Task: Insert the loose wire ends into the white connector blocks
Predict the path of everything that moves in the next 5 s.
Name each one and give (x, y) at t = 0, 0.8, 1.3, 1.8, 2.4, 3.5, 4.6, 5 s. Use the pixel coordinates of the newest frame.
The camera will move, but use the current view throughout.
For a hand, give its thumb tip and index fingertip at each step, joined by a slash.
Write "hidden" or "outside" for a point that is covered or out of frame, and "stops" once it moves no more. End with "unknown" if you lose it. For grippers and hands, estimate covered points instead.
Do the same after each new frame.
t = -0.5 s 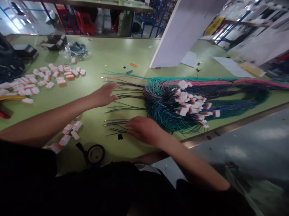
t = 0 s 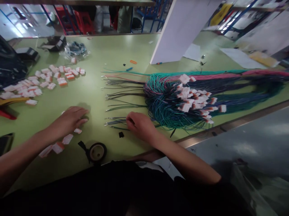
white and orange connector block: hidden (112, 98) (116, 103) (117, 103) (119, 109) (112, 114) stops
thin dark wire with metal terminal: hidden (130, 104) (129, 108) (129, 110) (130, 114) (125, 119) stops
left hand: (87, 118)/(88, 113) (114, 104)/(118, 97) (118, 105)/(117, 104) (118, 106)/(120, 99) (124, 112)/(121, 106) (114, 120)/(113, 113) (116, 117)/(114, 111) (118, 117)/(114, 112)
right hand: (128, 120)/(127, 122) (124, 106)/(123, 105) (125, 108)/(125, 110) (126, 110)/(126, 113) (123, 113)/(124, 117) (132, 110)/(128, 112) (127, 113)/(127, 117) (128, 113)/(129, 117)

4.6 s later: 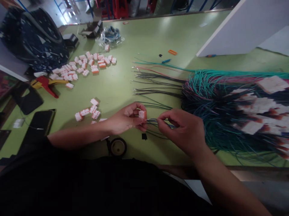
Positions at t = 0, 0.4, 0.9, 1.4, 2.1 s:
second thin dark wire with metal terminal: (163, 121) (164, 122) (163, 122) (159, 122) (157, 125)
right hand: (160, 117)/(158, 122) (161, 118)/(160, 123) (161, 118)/(160, 124) (152, 120)/(153, 126) (150, 122)/(150, 128)

